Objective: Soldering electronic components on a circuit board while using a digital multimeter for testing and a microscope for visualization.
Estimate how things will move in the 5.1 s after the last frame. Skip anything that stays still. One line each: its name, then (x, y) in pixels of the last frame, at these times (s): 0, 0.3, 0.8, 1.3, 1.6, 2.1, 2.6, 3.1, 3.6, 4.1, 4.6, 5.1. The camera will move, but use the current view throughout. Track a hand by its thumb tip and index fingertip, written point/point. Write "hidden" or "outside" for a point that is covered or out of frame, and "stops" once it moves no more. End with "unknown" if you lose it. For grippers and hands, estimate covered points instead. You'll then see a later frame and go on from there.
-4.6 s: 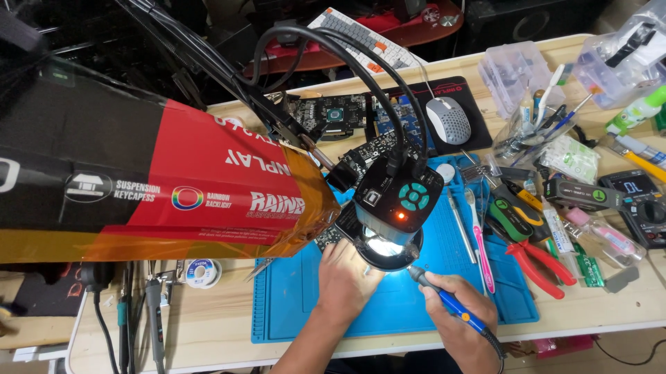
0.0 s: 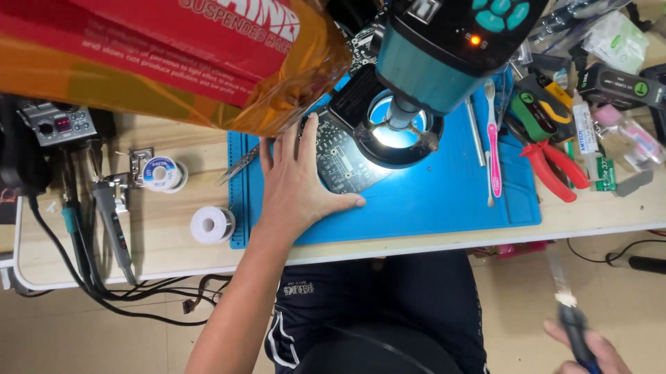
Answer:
blue soldering iron: hidden (480, 232) (466, 203) (465, 203) (460, 200) stops
left hand: (364, 204)/(312, 115) (364, 202)/(311, 116) (362, 201)/(307, 123) (364, 200)/(311, 125) (364, 199)/(311, 124) (364, 200)/(311, 127) (364, 200)/(310, 126) (364, 200)/(310, 128) (364, 200)/(310, 132) (364, 198)/(311, 126) stops

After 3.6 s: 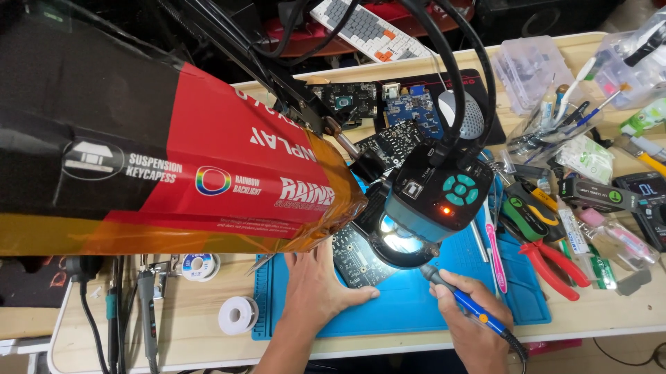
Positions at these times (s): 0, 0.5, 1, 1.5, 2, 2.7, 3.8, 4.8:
blue soldering iron: (462, 298) (462, 299) (463, 299) (462, 299) (462, 299) (462, 298) (469, 310) outside
right hand: (439, 286)/(441, 272) (439, 286)/(441, 272) (439, 287)/(441, 272) (439, 286)/(441, 272) (439, 286)/(440, 272) (440, 287)/(442, 272) (447, 294)/(449, 278) outside

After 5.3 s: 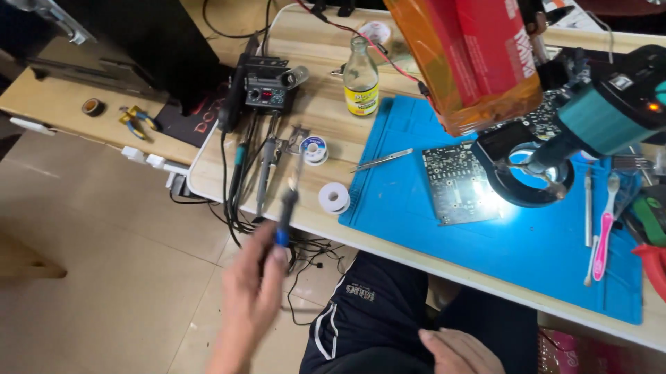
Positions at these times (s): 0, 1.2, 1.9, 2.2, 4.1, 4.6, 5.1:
blue soldering iron: (284, 223) (269, 84) stops
black digital multimeter: outside outside outside outside hidden (497, 345) (414, 286)
black multimeter probe: hidden (541, 306) hidden hidden outside outside hidden
left hand: (281, 252)/(284, 227) (259, 83)/(252, 92) (275, 100)/(266, 93) (331, 179)/(326, 161) (473, 307)/(480, 286) unknown
right hand: (441, 347)/(425, 332) (478, 342)/(470, 327) (483, 341)/(477, 329) (661, 370)/(635, 359) unknown

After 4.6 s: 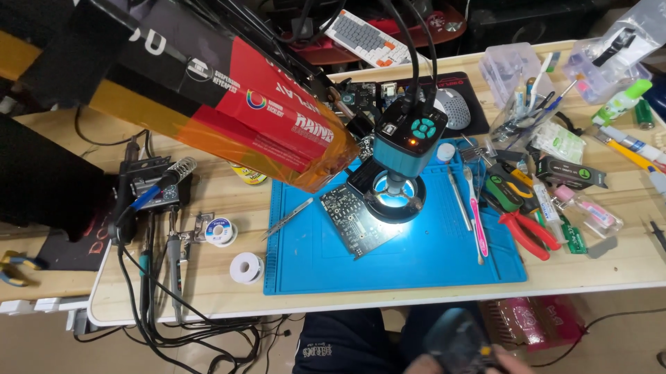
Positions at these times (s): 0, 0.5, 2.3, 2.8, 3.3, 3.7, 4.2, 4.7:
black digital multimeter: (460, 344) (344, 333) (303, 230) stops
red multimeter probe: hidden hidden hidden (442, 342) (379, 252) (374, 233) (379, 232) (382, 237)
black multimeter probe: (659, 235) hidden hidden hidden (539, 372) (483, 306) (461, 278) (465, 253)
right hand: (472, 368)/(481, 344) outside/(423, 348) outside outside/(453, 365) (534, 355)/(563, 353) (483, 305)/(490, 288) (455, 302)/(466, 285) (459, 268)/(469, 256)

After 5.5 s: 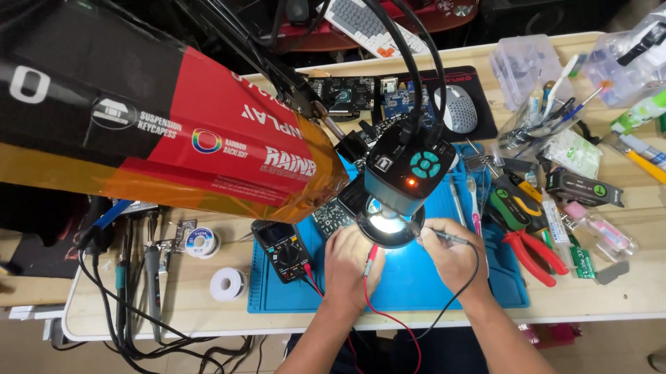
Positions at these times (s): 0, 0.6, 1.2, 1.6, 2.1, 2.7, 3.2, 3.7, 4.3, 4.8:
black multimeter probe: (447, 236) (446, 236) (446, 238) (446, 238) (445, 238) (446, 239) (438, 243) stops
right hand: (424, 232)/(421, 228) (427, 232)/(420, 232) (420, 232)/(417, 232) (420, 234)/(418, 232) (421, 235)/(421, 233) (420, 237)/(423, 237) (419, 240)/(422, 244) (421, 241)/(428, 254) stops

